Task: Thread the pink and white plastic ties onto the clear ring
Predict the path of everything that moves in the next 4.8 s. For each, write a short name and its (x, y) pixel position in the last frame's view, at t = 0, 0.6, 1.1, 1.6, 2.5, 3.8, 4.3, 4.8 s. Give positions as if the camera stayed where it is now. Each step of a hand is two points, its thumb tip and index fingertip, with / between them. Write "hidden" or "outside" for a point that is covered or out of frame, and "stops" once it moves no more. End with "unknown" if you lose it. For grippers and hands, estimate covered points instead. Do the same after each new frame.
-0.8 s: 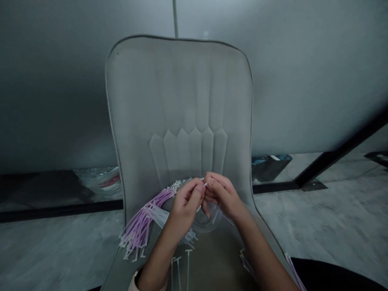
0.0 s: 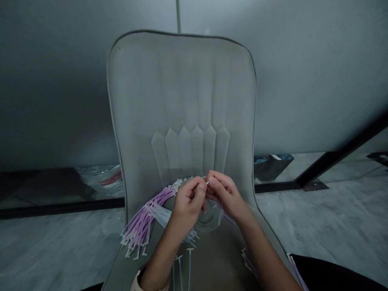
white T-ended plastic tie: (219, 209) (216, 212) (214, 212) (214, 202) (220, 204) (216, 210) (216, 208) (217, 205)
right hand: (208, 178)/(211, 191) (205, 177)/(209, 191) (204, 178)/(207, 192) (205, 181)/(212, 194) (208, 180)/(216, 195) (214, 180)/(219, 193) (213, 182)/(215, 189) (213, 178)/(215, 186)

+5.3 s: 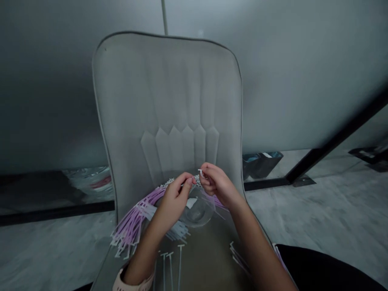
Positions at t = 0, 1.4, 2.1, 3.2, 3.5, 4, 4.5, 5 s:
white T-ended plastic tie: (201, 175) (204, 198) (199, 198) stops
right hand: (201, 169)/(205, 174) (197, 168)/(200, 177) (193, 167)/(198, 176) (193, 168)/(195, 176) (193, 170)/(196, 177) stops

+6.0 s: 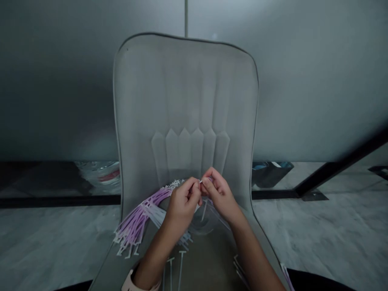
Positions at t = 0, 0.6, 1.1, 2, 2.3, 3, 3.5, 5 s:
white T-ended plastic tie: (205, 206) (205, 207) (201, 201) (204, 184) (204, 184) (201, 185) (200, 185) (213, 206)
right hand: (202, 178)/(204, 184) (202, 178)/(205, 184) (204, 176)/(204, 183) (205, 177)/(204, 184) (205, 177)/(204, 185) (203, 178)/(202, 188) (201, 178)/(201, 189) (202, 179)/(204, 192)

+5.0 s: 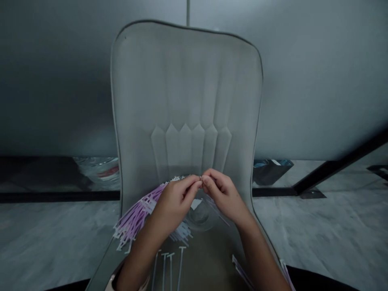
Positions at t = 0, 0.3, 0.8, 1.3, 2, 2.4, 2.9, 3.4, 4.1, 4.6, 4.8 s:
white T-ended plastic tie: (213, 204) (212, 203) (213, 170) (210, 174) (201, 205) (199, 202) (199, 202) (199, 202) (200, 206) (202, 205) (202, 203)
left hand: (200, 183)/(202, 194) (199, 180)/(201, 189) (206, 180)/(201, 193) (201, 181)/(193, 196) (197, 182)/(187, 195) (196, 180)/(189, 195) (198, 181)/(190, 197) (199, 183)/(188, 198) (200, 184)/(188, 200) (200, 182)/(197, 200) (202, 180)/(201, 197)
right hand: (203, 176)/(205, 189) (203, 172)/(205, 185) (211, 167)/(213, 178) (211, 167)/(214, 182) (199, 176)/(205, 189) (200, 173)/(204, 186) (201, 174)/(204, 187) (201, 174)/(205, 187) (201, 175)/(204, 189) (203, 174)/(206, 189) (204, 172)/(205, 190)

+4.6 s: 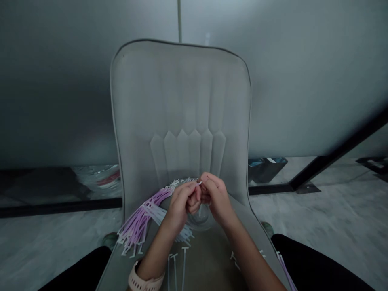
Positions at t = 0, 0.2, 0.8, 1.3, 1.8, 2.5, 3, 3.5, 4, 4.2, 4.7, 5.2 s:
white T-ended plastic tie: (201, 205) (201, 203) (200, 185) stops

